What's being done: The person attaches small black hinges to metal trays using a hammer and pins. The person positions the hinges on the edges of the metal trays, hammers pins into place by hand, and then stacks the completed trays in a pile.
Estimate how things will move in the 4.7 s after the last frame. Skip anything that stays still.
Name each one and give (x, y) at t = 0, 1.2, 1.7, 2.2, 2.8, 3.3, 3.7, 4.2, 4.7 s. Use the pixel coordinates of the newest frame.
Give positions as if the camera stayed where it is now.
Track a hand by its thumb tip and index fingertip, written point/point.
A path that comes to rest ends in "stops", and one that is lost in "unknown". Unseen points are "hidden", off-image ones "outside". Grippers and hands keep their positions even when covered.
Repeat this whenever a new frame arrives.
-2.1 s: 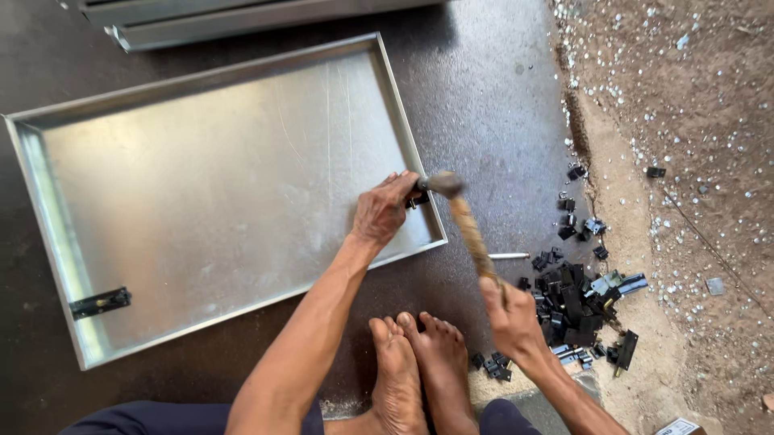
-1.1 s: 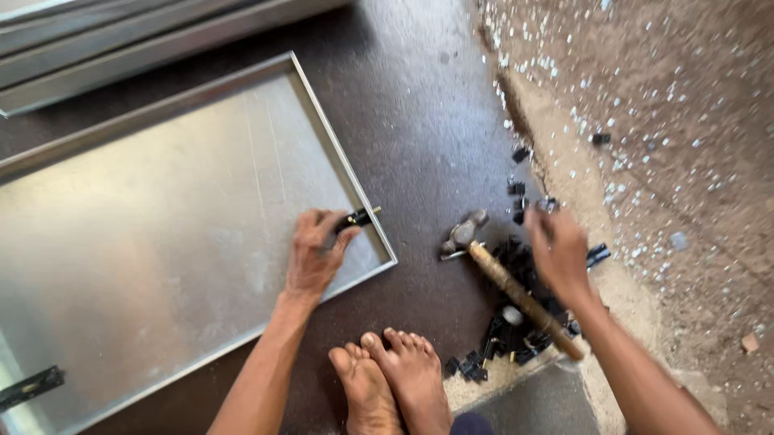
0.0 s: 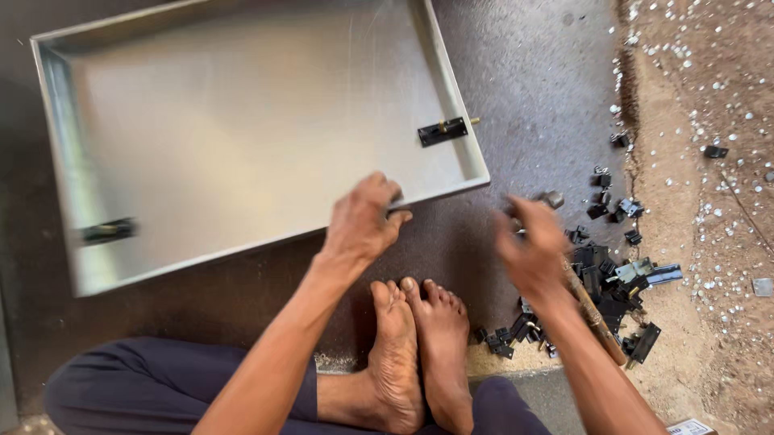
shallow metal tray: (260, 133) (251, 125) (247, 127) (232, 121) (232, 121) (232, 121) (232, 121) (271, 249) outside
wooden-handled ball-peen hammer: (577, 284) (496, 213) (466, 202) (475, 208) (677, 207) (532, 261) (524, 240) hidden hidden
dark steel punch: (393, 199) hidden hidden (404, 110) (398, 132) (392, 152) (388, 168) hidden hidden
small black hinge: (443, 132) (437, 136) (435, 130) (433, 142) (433, 142) (433, 142) (433, 142) (199, 114) hidden
left hand: (414, 211)/(398, 196) (410, 214)/(404, 208) (409, 213)/(401, 205) (424, 137)/(410, 128) (411, 142)/(411, 129) (436, 139)/(418, 131) (410, 171)/(395, 184) (270, 299)/(276, 289) outside
right hand: (495, 217)/(507, 201) (502, 267)/(501, 291) (495, 260)/(499, 285) (504, 259)/(501, 286) (569, 270)/(552, 269) (538, 308)/(535, 326) (506, 264)/(522, 247) (402, 241)/(403, 220) outside

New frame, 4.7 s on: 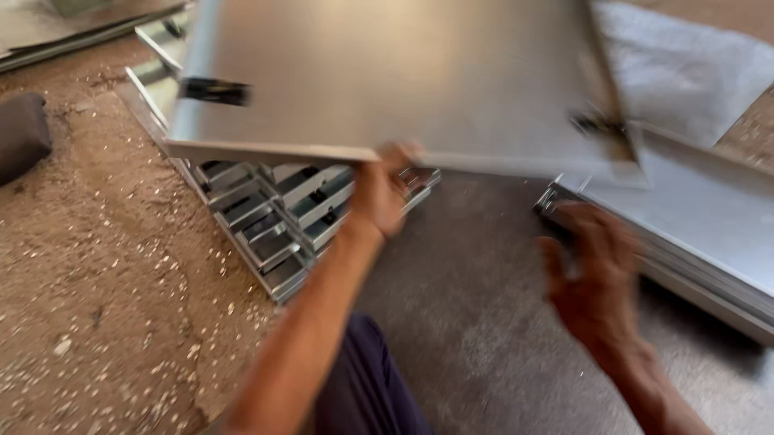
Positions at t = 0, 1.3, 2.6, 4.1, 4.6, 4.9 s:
shallow metal tray: (695, 211) (695, 211) (479, 273) (500, 300) stops
dark steel punch: hidden hidden (416, 327) (566, 339) (594, 331) (602, 339)
small black hinge: hidden hidden hidden (588, 353) (616, 346) (630, 355)
left hand: (396, 139)/(406, 141) (627, 244)/(646, 215) (419, 350)/(419, 330) (579, 355)/(590, 336) (607, 344)/(615, 340) (618, 353)/(622, 340)
right hand: (549, 258)/(556, 232) outside outside outside (656, 382)/(657, 378) (638, 372)/(645, 381)

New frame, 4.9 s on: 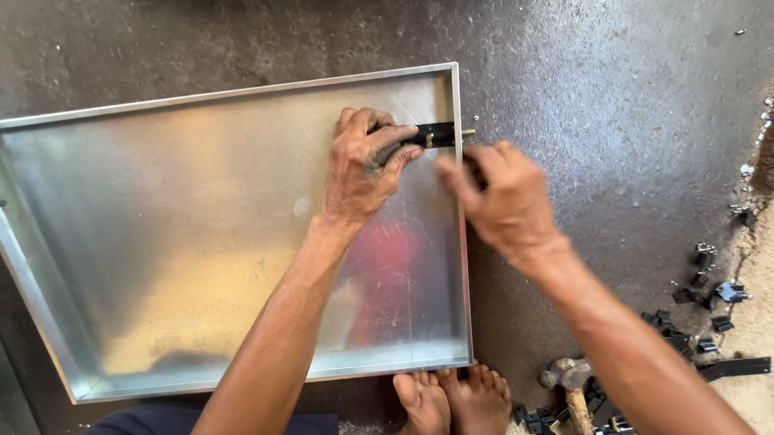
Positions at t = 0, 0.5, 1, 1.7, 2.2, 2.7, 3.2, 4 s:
wooden-handled ball-peen hammer: (577, 405) (577, 405) (577, 405) (538, 219) (503, 169) (729, 271) (685, 268) (579, 204)
thin silver punch: (604, 349) (604, 349) (604, 349) (604, 349) (604, 349) (561, 267) (499, 146) (463, 81)
dark steel punch: (385, 153) (383, 153) (400, 149) (419, 139) (413, 139) (435, 170) (460, 204) hidden
small black hinge: (432, 135) (433, 133) (460, 141) (446, 145) (438, 144) (463, 150) stops
left hand: (416, 150)/(407, 126) (422, 146)/(417, 127) (433, 152)/(428, 132) (439, 143)/(428, 137) (435, 142)/(426, 136) (568, 362)/(579, 347) (501, 205)/(512, 178) (452, 94)/(466, 74)
right hand: (453, 155)/(470, 153) (454, 155)/(468, 154) (550, 403)/(594, 384) (544, 278)/(545, 294) (522, 225)/(535, 256) (696, 322)/(665, 344) (660, 340)/(640, 343) (606, 250)/(603, 282)

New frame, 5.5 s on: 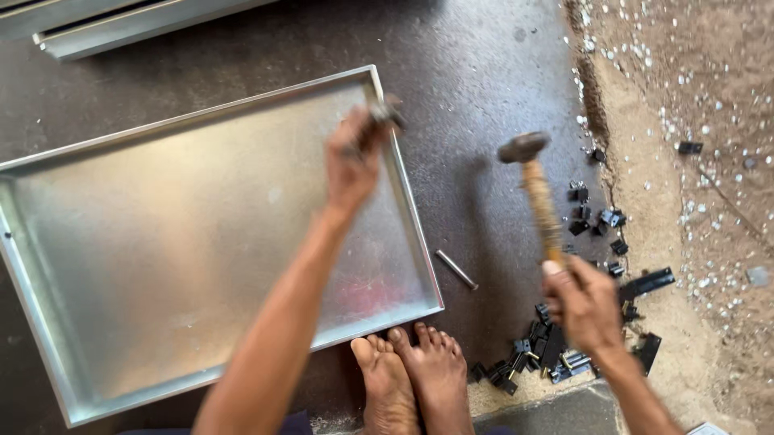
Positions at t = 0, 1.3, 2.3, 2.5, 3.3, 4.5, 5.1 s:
shallow metal tray: (218, 244) (218, 244) (218, 244) (231, 234) (258, 235) (248, 238) (248, 238)
wooden-handled ball-peen hammer: (543, 211) (470, 213) (522, 301) (522, 301) (522, 301) (457, 179) (433, 177)
dark steel punch: (382, 114) (343, 82) (322, 262) (319, 327) (333, 335) hidden hidden
small black hinge: (359, 117) (359, 117) (359, 117) (346, 119) (361, 135) (408, 119) (400, 120)
left hand: (395, 134)/(402, 112) (367, 103)/(371, 85) (348, 259)/(333, 257) (348, 352)/(325, 330) (362, 327)/(345, 330) (387, 122)/(357, 81) (384, 124)/(352, 80)
right hand: (556, 270)/(547, 282) (498, 259)/(506, 265) (583, 206)/(586, 202) (508, 267)/(510, 254) (518, 272)/(530, 253) (483, 234)/(483, 262) (476, 228)/(478, 251)

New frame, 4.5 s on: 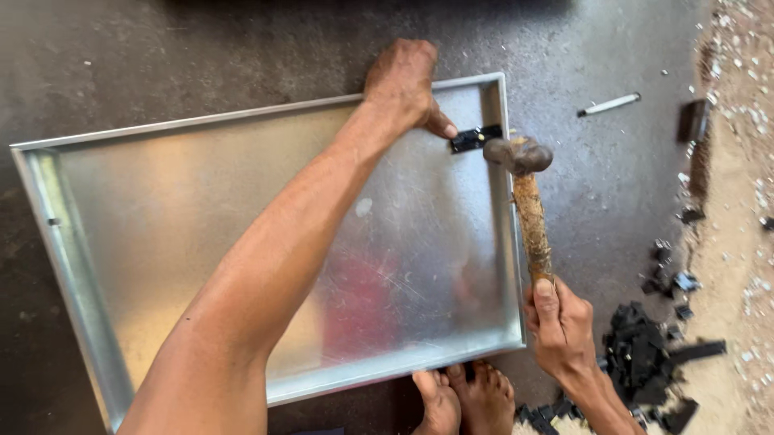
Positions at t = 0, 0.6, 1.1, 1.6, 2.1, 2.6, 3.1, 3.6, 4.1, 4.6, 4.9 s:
shallow metal tray: (284, 248) (284, 248) (284, 248) (284, 248) (284, 248) (272, 222) (353, 141) (266, 272) (228, 261) (225, 249) (225, 249)
wooden-handled ball-peen hammer: (532, 224) (507, 218) (564, 189) outside (554, 275) (535, 292) stops
small black hinge: (475, 139) (466, 138) (470, 137) (468, 137) (467, 118) (473, 141) (262, 285) (93, 400) (42, 391) (26, 362) (26, 362)
small black hinge: hidden hidden hidden hidden hidden hidden hidden hidden hidden (369, 255) (376, 237)
left hand: (447, 136)/(419, 82) (443, 137)/(412, 78) (442, 134)/(418, 30) (443, 134)/(411, 31) (462, 117)/(425, 71) (394, 358)/(371, 323) unknown
right hand: (539, 282)/(528, 307) (538, 277)/(527, 296) (570, 270)/(548, 279) (650, 262)/(602, 262) (561, 323)/(563, 322) (532, 313)/(543, 296) (495, 328)/(510, 291) (459, 355)/(460, 345) (596, 345)/(614, 340) (619, 227)/(628, 223) (626, 221)/(629, 218)

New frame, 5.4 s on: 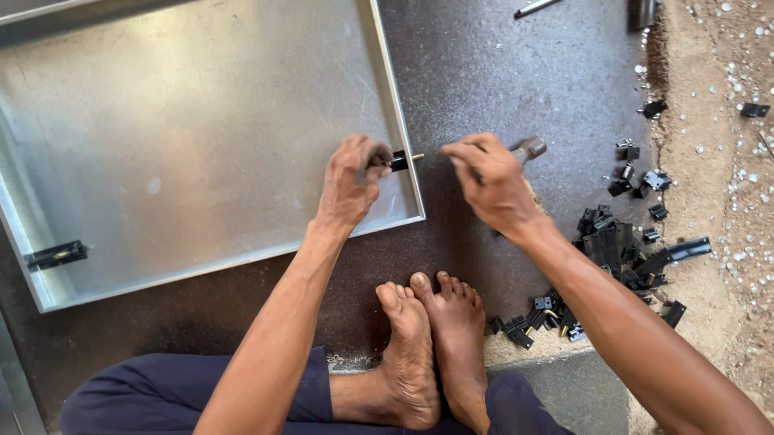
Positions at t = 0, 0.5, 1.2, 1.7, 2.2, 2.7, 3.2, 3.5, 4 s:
shallow metal tray: (206, 133) (211, 132) (228, 136) (228, 136) (228, 136) (228, 136) (228, 136) (223, 132) (205, 131)
wooden-handled ball-peen hammer: (532, 199) (532, 199) (547, 223) (500, 192) (473, 182) (542, 219) (574, 236) (578, 245) (551, 229)
thin silver punch: (537, 6) (537, 6) (537, 6) (537, 6) (537, 6) (537, 6) outside (403, 113) (414, 126)
dark steel punch: hidden (359, 170) (390, 163) (395, 154) (398, 151) (419, 120) (465, 30) (373, 152) (383, 157)
small black hinge: (56, 256) (62, 248) (81, 260) (81, 260) (81, 260) (81, 260) (81, 260) (88, 255) (61, 260)
small black hinge: (393, 162) (401, 157) (430, 147) (428, 146) (425, 144) (425, 148) stops
left hand: (383, 168)/(387, 154) (392, 170)/(388, 153) (425, 158)/(413, 149) (418, 156)/(408, 150) (416, 152)/(406, 151) (447, 109)/(446, 96) (500, 36)/(500, 8) (408, 119)/(410, 106) (420, 132)/(422, 116)
right hand: (459, 158)/(452, 148) (417, 175)/(430, 174) (551, 262)/(588, 246) (512, 252)/(513, 271) (496, 236)/(505, 257) (554, 270)/(555, 291) (578, 274)/(601, 261) (445, 194)/(464, 180) (505, 230)/(537, 203)

